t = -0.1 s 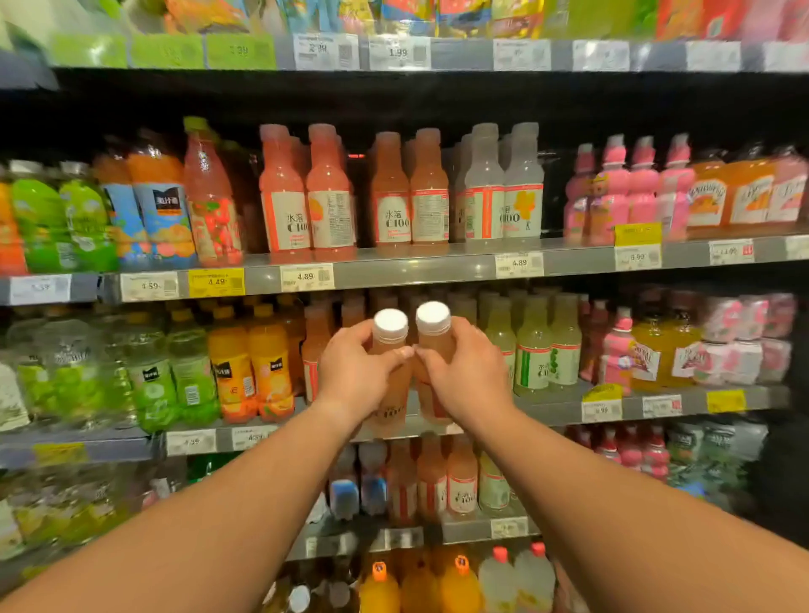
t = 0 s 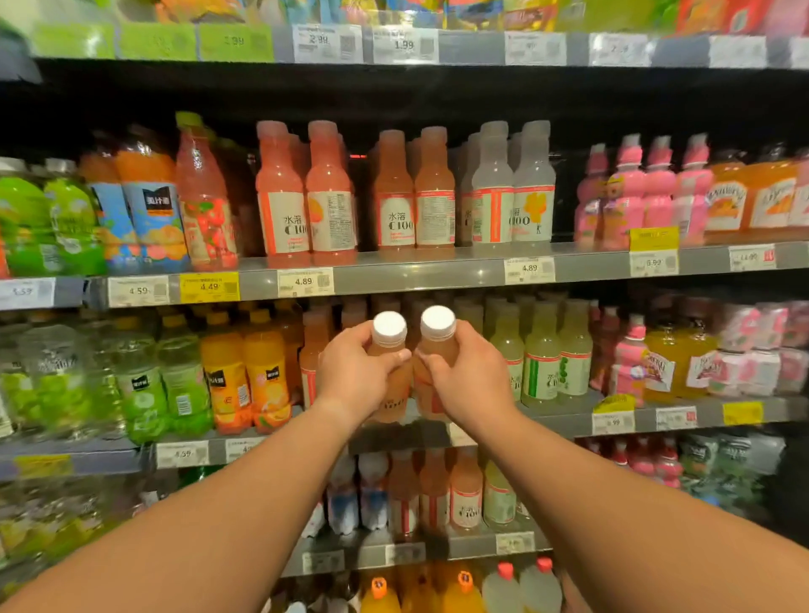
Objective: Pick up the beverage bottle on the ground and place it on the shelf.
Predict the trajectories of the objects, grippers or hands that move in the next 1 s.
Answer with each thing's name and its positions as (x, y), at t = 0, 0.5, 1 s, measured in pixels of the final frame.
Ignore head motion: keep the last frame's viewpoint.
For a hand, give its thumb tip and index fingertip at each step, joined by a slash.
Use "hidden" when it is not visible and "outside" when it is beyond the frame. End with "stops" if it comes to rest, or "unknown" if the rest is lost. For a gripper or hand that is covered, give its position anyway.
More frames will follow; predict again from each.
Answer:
left hand: (408, 346)/(390, 322) (405, 341)/(386, 329) (387, 331)/(390, 331)

